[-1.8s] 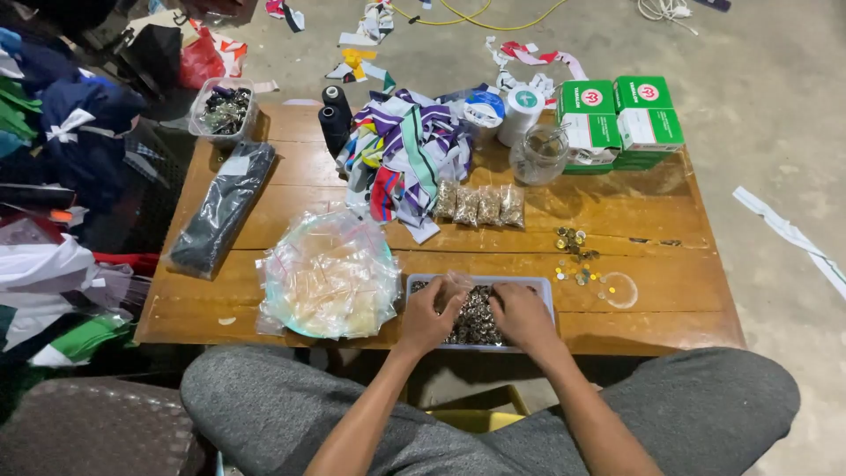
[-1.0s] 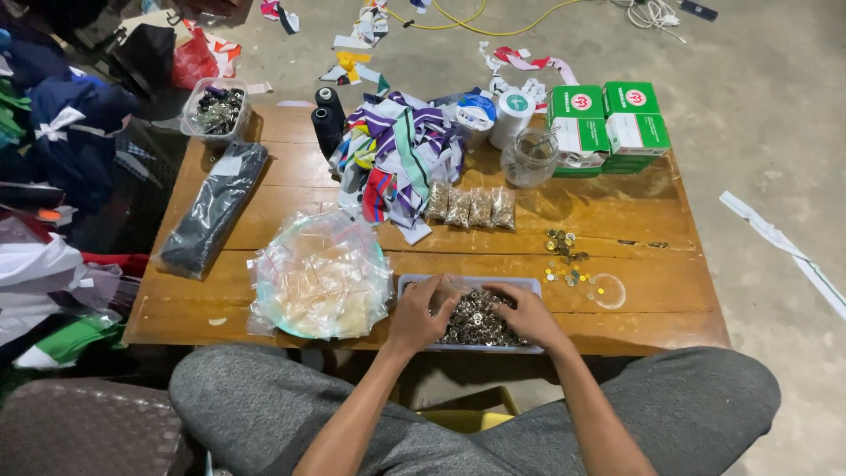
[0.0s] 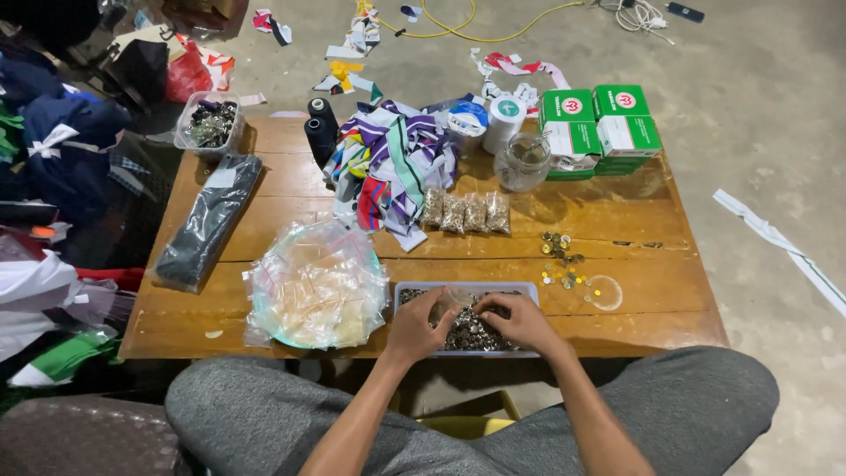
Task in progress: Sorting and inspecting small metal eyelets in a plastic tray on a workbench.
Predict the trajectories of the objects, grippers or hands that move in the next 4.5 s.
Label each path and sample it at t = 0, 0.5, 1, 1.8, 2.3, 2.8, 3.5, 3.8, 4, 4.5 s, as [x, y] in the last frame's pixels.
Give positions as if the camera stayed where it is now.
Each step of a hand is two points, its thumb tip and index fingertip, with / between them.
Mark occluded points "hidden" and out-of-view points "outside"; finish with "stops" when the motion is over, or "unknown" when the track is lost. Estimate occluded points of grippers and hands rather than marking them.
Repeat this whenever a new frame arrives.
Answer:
right hand: [482, 317]/[475, 312] [485, 312]/[478, 302] [481, 303]/[474, 295] [488, 307]/[482, 300] [490, 317]/[481, 309] [494, 320]/[482, 306] [480, 307]/[471, 296] [493, 309]/[477, 294] stops

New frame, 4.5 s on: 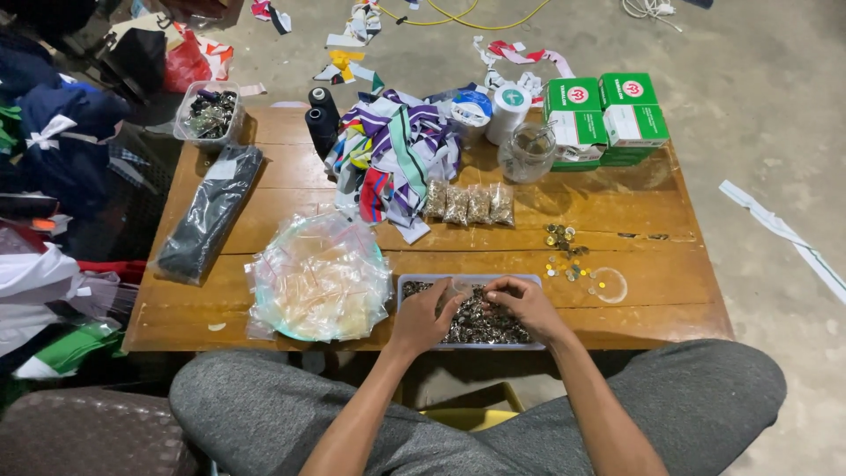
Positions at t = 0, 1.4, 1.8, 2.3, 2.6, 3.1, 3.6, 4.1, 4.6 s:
left hand: [462, 300]/[455, 289] [467, 313]/[461, 296] [466, 309]/[459, 294] [466, 309]/[461, 292] [466, 308]/[461, 293] [466, 309]/[460, 292] [467, 309]/[460, 294] [465, 308]/[461, 291] [473, 317]/[467, 300]

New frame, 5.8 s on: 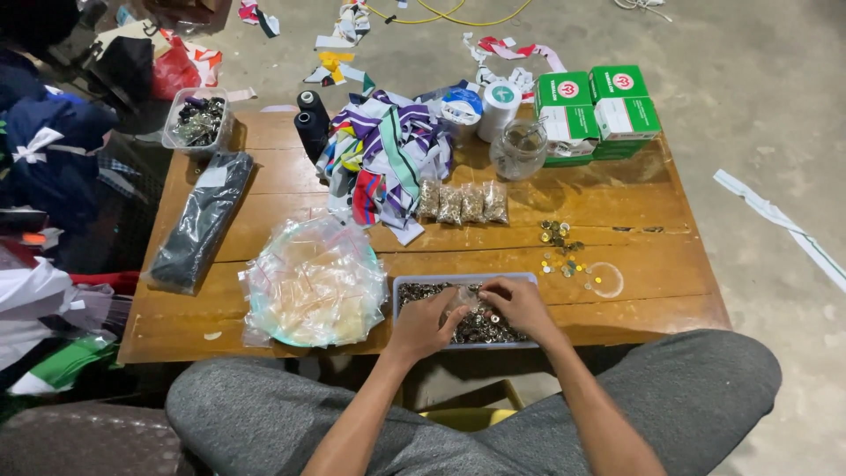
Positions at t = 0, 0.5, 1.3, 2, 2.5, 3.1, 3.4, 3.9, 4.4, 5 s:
right hand: [477, 300]/[476, 292] [486, 302]/[475, 288] [477, 304]/[475, 297] [480, 302]/[477, 292] [480, 299]/[474, 291] [498, 295]/[485, 281] [508, 300]/[489, 279] [506, 310]/[485, 281] [497, 299]/[488, 271] [491, 302]/[482, 292]

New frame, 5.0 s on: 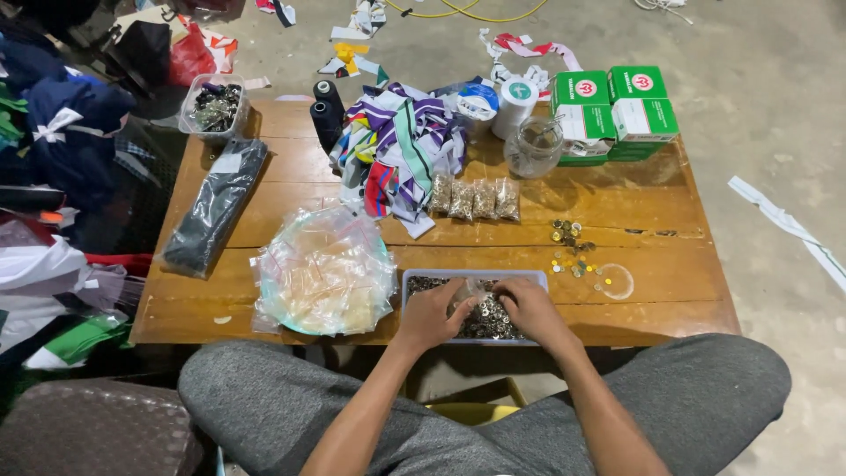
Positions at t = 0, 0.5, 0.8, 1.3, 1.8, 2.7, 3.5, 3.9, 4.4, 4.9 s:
right hand: [501, 298]/[492, 289] [488, 305]/[482, 289] [504, 301]/[488, 281] [492, 294]/[485, 280] [492, 296]/[485, 280] [488, 311]/[486, 294] [492, 282]/[488, 277] [486, 309]/[488, 302] [498, 293]/[497, 285] [493, 294]/[487, 288]

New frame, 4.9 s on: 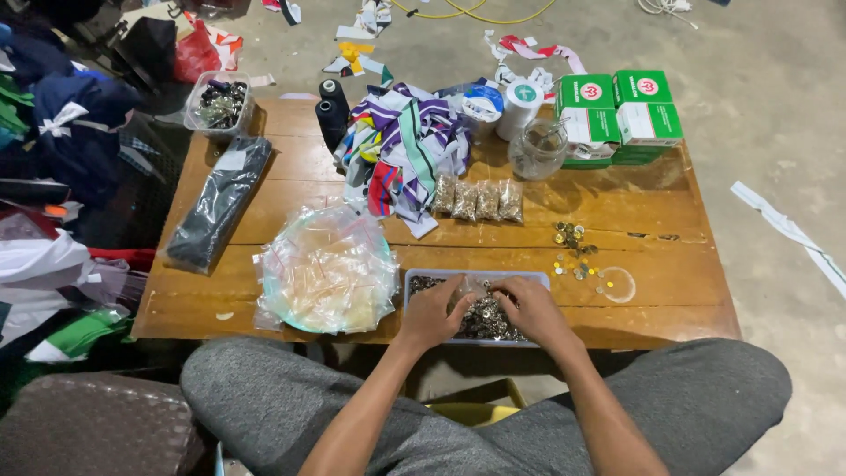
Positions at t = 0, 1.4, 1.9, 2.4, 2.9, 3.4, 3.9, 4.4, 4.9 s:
right hand: [496, 295]/[490, 289] [491, 313]/[484, 306] [499, 305]/[487, 288] [503, 295]/[491, 282] [492, 302]/[486, 288] [500, 289]/[487, 278] [502, 288]/[491, 283] [494, 289]/[487, 282] [492, 290]/[487, 284]

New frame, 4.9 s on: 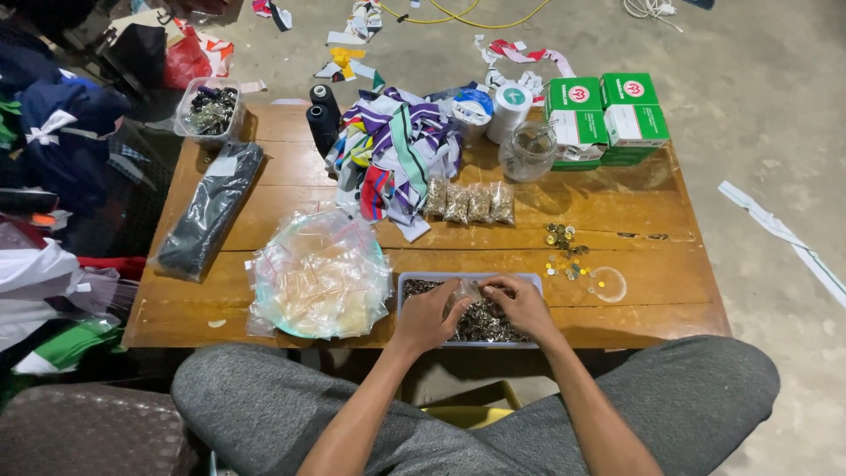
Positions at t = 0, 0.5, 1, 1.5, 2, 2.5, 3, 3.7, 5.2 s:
right hand: [484, 292]/[479, 285] [480, 293]/[476, 289] [475, 310]/[477, 288] [485, 303]/[474, 290] [483, 302]/[477, 286] [482, 306]/[481, 290] [483, 294]/[485, 283] [494, 288]/[489, 278] [497, 281]/[481, 275]

